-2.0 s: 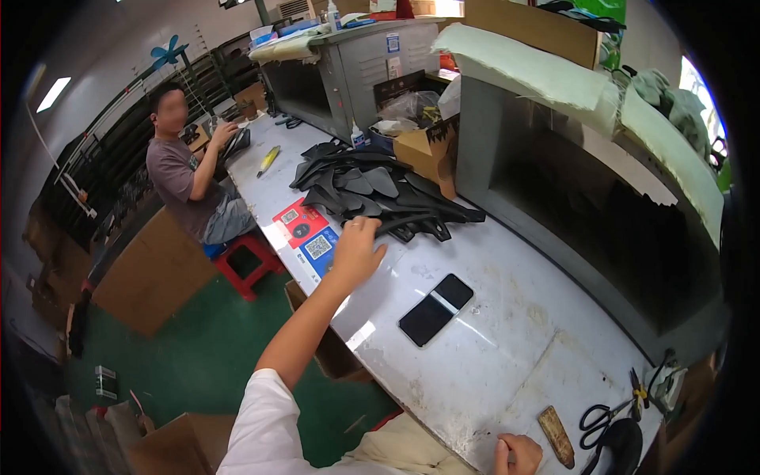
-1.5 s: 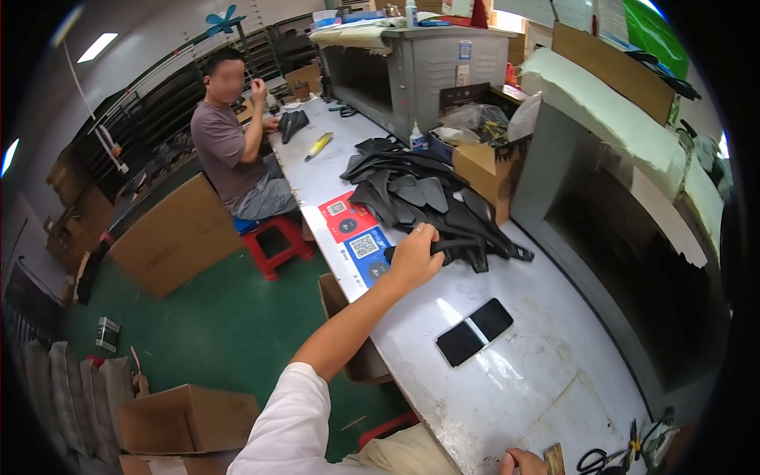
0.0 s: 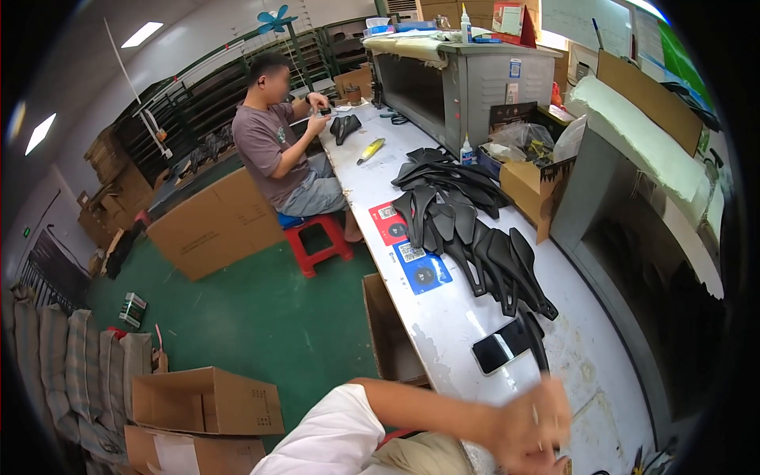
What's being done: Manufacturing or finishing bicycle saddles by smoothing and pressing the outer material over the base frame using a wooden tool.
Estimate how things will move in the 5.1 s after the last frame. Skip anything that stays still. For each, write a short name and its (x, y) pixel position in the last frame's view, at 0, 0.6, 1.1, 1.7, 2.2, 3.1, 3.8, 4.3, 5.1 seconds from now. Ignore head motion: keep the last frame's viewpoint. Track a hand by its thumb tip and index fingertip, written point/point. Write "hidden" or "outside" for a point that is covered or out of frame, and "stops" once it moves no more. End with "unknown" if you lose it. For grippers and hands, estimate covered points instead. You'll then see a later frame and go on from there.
black slotted saddle cover: (538, 351) (580, 447) (568, 446) (567, 445) (554, 344) (540, 381) (541, 358) (514, 420) outside
glossy black saddle base: hidden hidden hidden hidden hidden hidden (553, 425) (468, 474) outside
left hand: (560, 450)/(562, 439) (578, 385)/(596, 379) (649, 298)/(655, 295) (647, 295)/(658, 290) (579, 335)/(564, 357) (565, 374)/(554, 397) (570, 338)/(578, 358) (542, 413)/(549, 415) (544, 470)/(577, 445)
right hand: (558, 457)/(543, 433) outside/(607, 471) outside/(593, 467) (599, 467)/(590, 461) (662, 361)/(659, 355) unknown

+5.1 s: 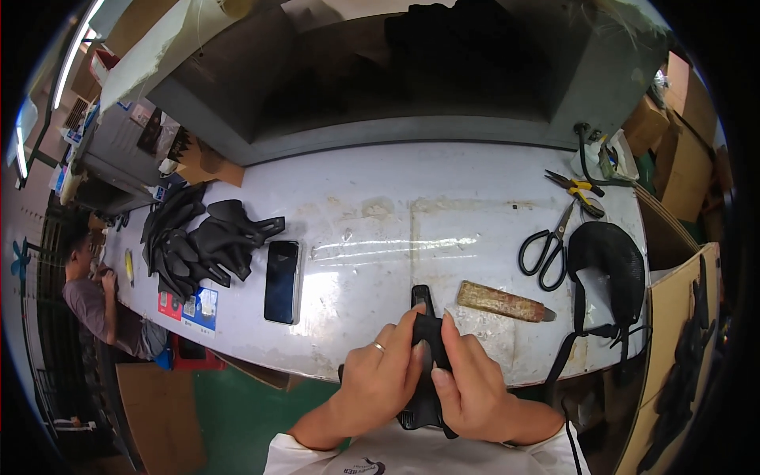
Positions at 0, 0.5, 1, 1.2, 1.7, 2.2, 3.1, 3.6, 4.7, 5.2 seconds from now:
black slotted saddle cover: (427, 354) (435, 366) (429, 363) (428, 361) (451, 356) (427, 337) (430, 347) (431, 360) (439, 346) (443, 349)
glossy black saddle base: (423, 380) (423, 380) (423, 380) (423, 380) (423, 380) (436, 383) (437, 400) (438, 409) (432, 366) (441, 367)
left hand: (420, 344)/(415, 299) (423, 382)/(427, 336) (422, 382)/(416, 333) (424, 380)/(419, 332) (438, 393)/(435, 347) (412, 338)/(412, 299) (416, 352)/(422, 315) (422, 359)/(423, 314) (417, 310)/(418, 270) (427, 315)/(420, 272)
right hand: (433, 371)/(445, 315) (441, 360)/(452, 345) (439, 356)/(444, 330) (442, 360)/(438, 328) (447, 359)/(450, 336) (446, 342)/(438, 305) (443, 365)/(443, 319) (444, 377)/(446, 331) (466, 439)/(465, 426) (455, 419)/(455, 366)

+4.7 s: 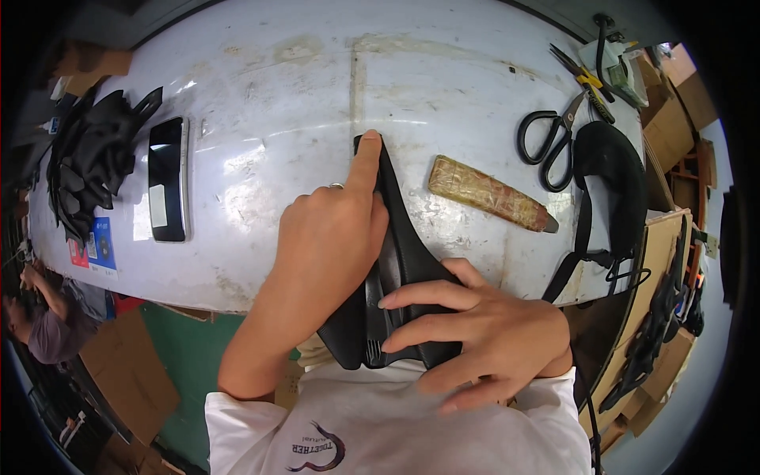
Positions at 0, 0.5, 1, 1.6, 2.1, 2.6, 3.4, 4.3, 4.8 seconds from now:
black slotted saddle cover: (401, 261) (405, 263) (407, 264) (377, 263) (378, 262) (383, 257) (371, 332) (414, 375) (425, 274)
glossy black saddle base: (385, 275) (392, 275) (397, 276) (382, 268) (379, 270) (386, 265) (384, 333) (418, 376) (428, 279)
left hand: (363, 201)/(363, 139) (378, 208)/(366, 143) (377, 242)/(375, 162) (372, 397)/(387, 382) (380, 364)/(352, 284) (379, 347)/(350, 272) (355, 331)/(361, 329) (401, 386)/(388, 382) (357, 331)/(349, 262)
right hand: (446, 399)/(444, 383) (424, 360)/(424, 290) (419, 353)/(427, 290) (412, 341)/(413, 278) (410, 343)/(413, 282) (407, 346)/(416, 281) (425, 400)/(419, 359) (424, 379)/(430, 368) (443, 316)/(431, 300)

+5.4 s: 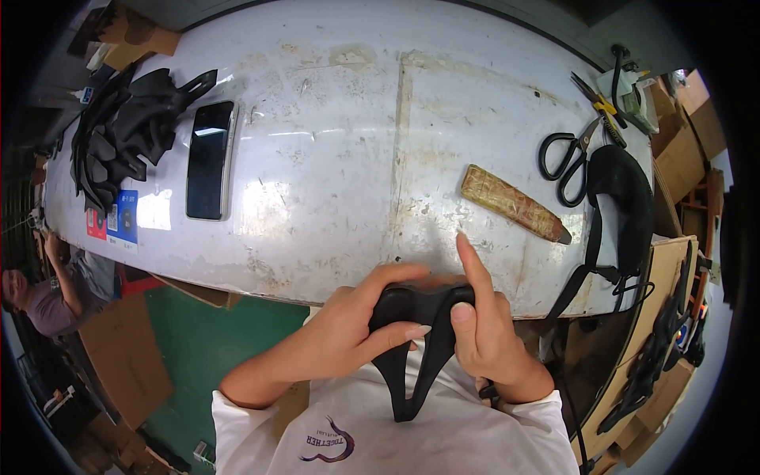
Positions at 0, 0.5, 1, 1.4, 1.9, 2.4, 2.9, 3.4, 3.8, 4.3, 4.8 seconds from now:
black slotted saddle cover: (420, 335) (418, 338) (416, 335) (426, 340) (422, 344) (424, 339) (427, 334) (425, 332) (379, 268) (453, 318) (469, 321)
glossy black saddle base: (420, 330) (418, 333) (416, 333) (426, 338) (422, 342) (424, 337) (427, 332) (426, 327) (379, 270) (453, 314) (467, 314)
flat wooden pressing tool: (514, 203) (514, 203) (565, 232) (511, 387) (510, 377) (504, 377) (519, 361) (531, 391) (558, 334) (479, 437) (554, 427)
left hand: (414, 327)/(421, 275) (442, 327)/(427, 289) (445, 317)/(451, 291) (454, 315)/(455, 296) (443, 315)/(456, 300) (438, 318)/(452, 300) (430, 317)/(446, 300) (426, 311)/(434, 295) (315, 315)/(299, 270) (431, 346)/(451, 309) (449, 355)/(450, 326)
right hand: (452, 303)/(457, 240) (440, 292)/(444, 313) (543, 228)/(555, 212) (470, 425)/(492, 402) (469, 428)/(490, 396) (497, 434)/(491, 411) (529, 378)/(505, 365) (513, 411)/(509, 395) (530, 329)/(529, 299) outside/(456, 471) (509, 467)/(518, 445)

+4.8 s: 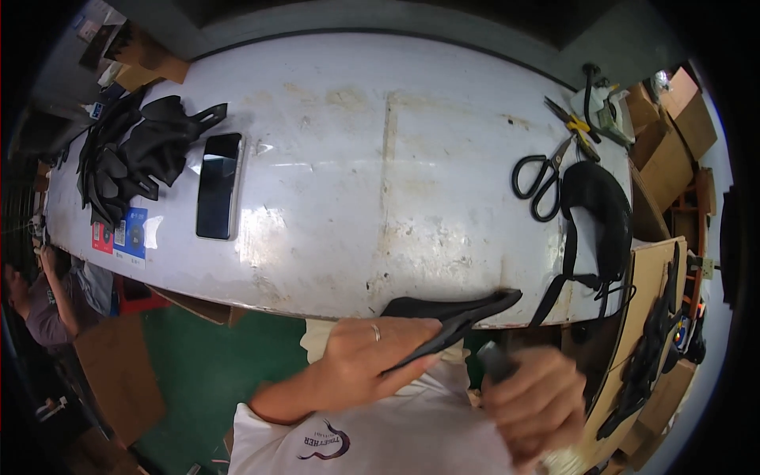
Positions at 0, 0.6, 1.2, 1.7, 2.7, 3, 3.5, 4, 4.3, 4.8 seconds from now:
black slotted saddle cover: (449, 325) (447, 323) (411, 315) (388, 318) (394, 315) (393, 319) (390, 307) (395, 315) (383, 316) (376, 321)
glossy black saddle base: (446, 319) (444, 318) (411, 315) (384, 314) (390, 311) (390, 315) (390, 304) (395, 313) (383, 314) (377, 319)
flat wooden pressing tool: (532, 413) (505, 411) (512, 413) (449, 419) (468, 395) (429, 399) (454, 370) (478, 370) (469, 368) (466, 389)
left hand: (433, 357)/(431, 330) (428, 358)/(423, 339) (384, 348)/(369, 325) (369, 363)/(376, 323) (364, 366)/(384, 323) (356, 365)/(377, 324) (371, 336)/(364, 291) (414, 319)/(376, 326) (433, 306)/(396, 314) (437, 309)/(400, 315)
right hand: (493, 453)/(500, 433) (472, 454)/(485, 427) (500, 462)/(509, 439) (434, 464)/(437, 450) (435, 447)/(429, 432) (406, 434)/(407, 423) (425, 383)/(431, 375) (448, 376)/(450, 369) (443, 367)/(447, 365) (432, 399)/(434, 388)

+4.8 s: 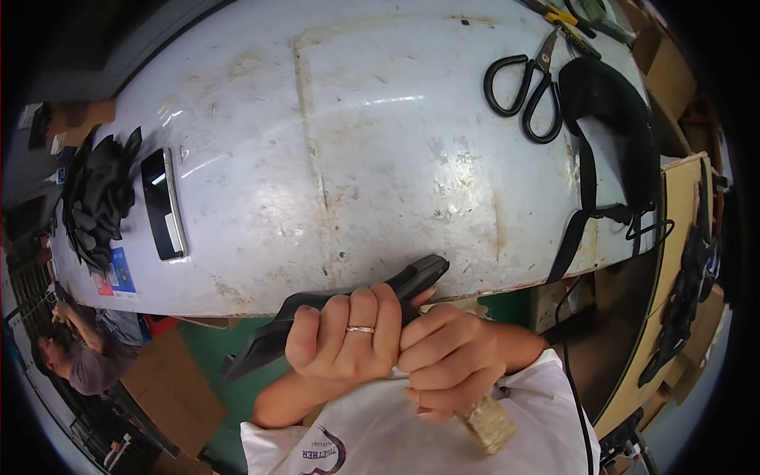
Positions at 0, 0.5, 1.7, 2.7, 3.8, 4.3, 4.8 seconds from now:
black slotted saddle cover: (338, 315) (296, 339) (296, 337) (414, 323) (411, 324) (406, 325) (435, 328)
glossy black saddle base: (338, 312) (295, 335) (294, 334) (414, 319) (411, 320) (406, 322) (435, 324)
flat wooden pressing tool: (461, 386) (484, 365) (464, 417) (453, 404) (442, 395) (502, 409) (482, 420)
left hand: (413, 286)/(368, 301) (397, 359)/(336, 346) (240, 333)/(247, 340) (406, 311)/(402, 282) (405, 323)/(400, 292) (394, 316)/(393, 295) (434, 336)/(436, 292)
right hand: (417, 402)/(420, 388) (392, 361)/(385, 338) (405, 371)/(406, 357) (419, 474)/(433, 444) (424, 445)/(426, 411) (449, 413)/(448, 385) outside/(463, 448)

